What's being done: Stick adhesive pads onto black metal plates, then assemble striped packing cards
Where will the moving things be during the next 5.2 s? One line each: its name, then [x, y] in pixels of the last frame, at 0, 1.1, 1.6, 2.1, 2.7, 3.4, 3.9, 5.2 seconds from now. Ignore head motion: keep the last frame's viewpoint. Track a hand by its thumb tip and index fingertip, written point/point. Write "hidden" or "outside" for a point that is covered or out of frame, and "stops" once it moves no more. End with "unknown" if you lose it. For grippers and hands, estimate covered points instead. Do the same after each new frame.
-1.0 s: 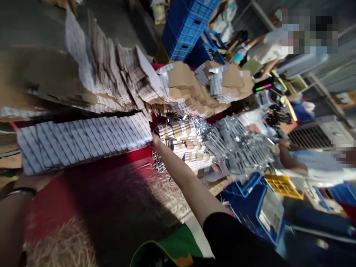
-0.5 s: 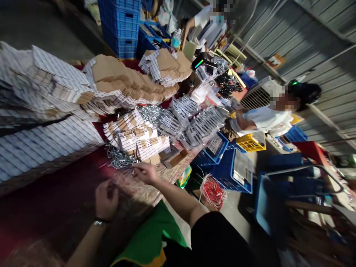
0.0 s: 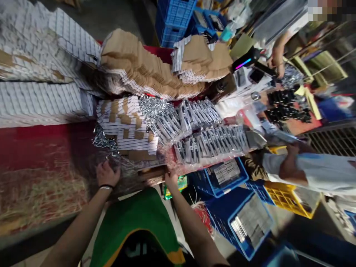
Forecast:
striped cardboard box: [153, 174] [143, 172] [134, 186] [140, 177] [141, 177] [51, 192] [53, 189] [53, 189]
striped cardboard box: hidden hidden hidden hidden [141, 149] [140, 149] [135, 183] [142, 164]
bagged metal plate: [181, 152] [180, 157] [133, 178] hidden hidden hidden hidden hidden
left hand: [119, 166]/[107, 161] [113, 165]/[113, 164] [130, 183]/[129, 174] [130, 184]/[132, 172] [139, 187]/[140, 172] [83, 174]/[66, 169] [119, 187]/[119, 174] [115, 162]/[113, 162]
right hand: [165, 172]/[164, 166] [178, 160]/[181, 161] [139, 184]/[138, 175] [147, 187]/[143, 171] [144, 187]/[143, 170] [149, 155]/[159, 141] [145, 176]/[144, 166] [173, 160]/[174, 156]

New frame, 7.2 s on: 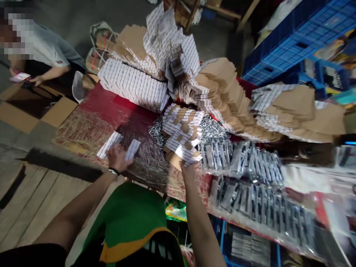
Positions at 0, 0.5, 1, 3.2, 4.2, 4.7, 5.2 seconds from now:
striped cardboard box: [132, 150] [116, 148] stops
striped cardboard box: [182, 156] [178, 169] [165, 199] [182, 178] [174, 178] [129, 150] [135, 151]
striped cardboard box: hidden hidden hidden hidden [180, 156] [182, 159] [168, 181]
bagged metal plate: hidden hidden [224, 192] [177, 177] hidden hidden hidden
left hand: [139, 163]/[136, 158] [165, 159]/[163, 152] [146, 189]/[151, 179] [161, 172]/[166, 164] [162, 183]/[168, 174] [146, 150]/[138, 140] [159, 173]/[160, 163]

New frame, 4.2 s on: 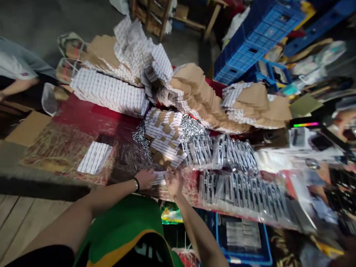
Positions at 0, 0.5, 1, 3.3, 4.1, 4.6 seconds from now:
striped cardboard box: [159, 178] [106, 158] [112, 159] stops
striped cardboard box: [166, 156] [168, 158] [155, 182] [157, 175] [161, 179] [117, 156]
bagged metal plate: hidden hidden [204, 185] [160, 174] hidden hidden
left hand: [151, 185]/[156, 175] [130, 155]/[120, 146] [146, 176]/[146, 166] [149, 176]/[153, 166] [157, 187]/[163, 175] [126, 157]/[114, 150]
right hand: [165, 174]/[170, 166] [174, 165]/[189, 157] [169, 182]/[171, 172] unknown

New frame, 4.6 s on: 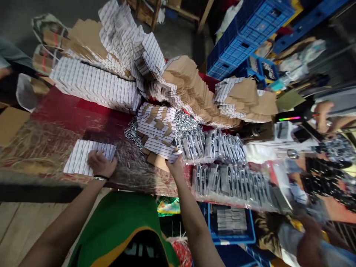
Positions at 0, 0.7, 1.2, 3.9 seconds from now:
striped cardboard box: [162, 154] [141, 196] [138, 199] [153, 180]
left hand: [118, 155]/[105, 148] [131, 190]/[136, 180] [134, 196]/[134, 194] [145, 184]/[151, 172]
right hand: [167, 161]/[181, 153] [155, 190]/[152, 183] [147, 192]/[150, 184] [159, 193]/[158, 175]

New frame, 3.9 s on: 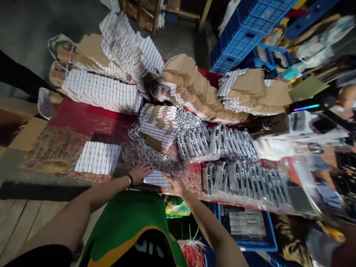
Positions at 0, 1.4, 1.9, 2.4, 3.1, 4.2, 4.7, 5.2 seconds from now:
striped cardboard box: [157, 179] [120, 157] stops
striped cardboard box: [157, 139] [157, 145] [158, 176] [145, 199] [150, 187] [176, 170] [170, 172] [168, 178]
bagged metal plate: hidden hidden hidden hidden [209, 176] hidden [172, 175] hidden
right hand: [163, 191]/[162, 174] [168, 151]/[175, 141] [175, 168]/[171, 170] [158, 188]/[157, 182] [164, 181]/[164, 178] unknown

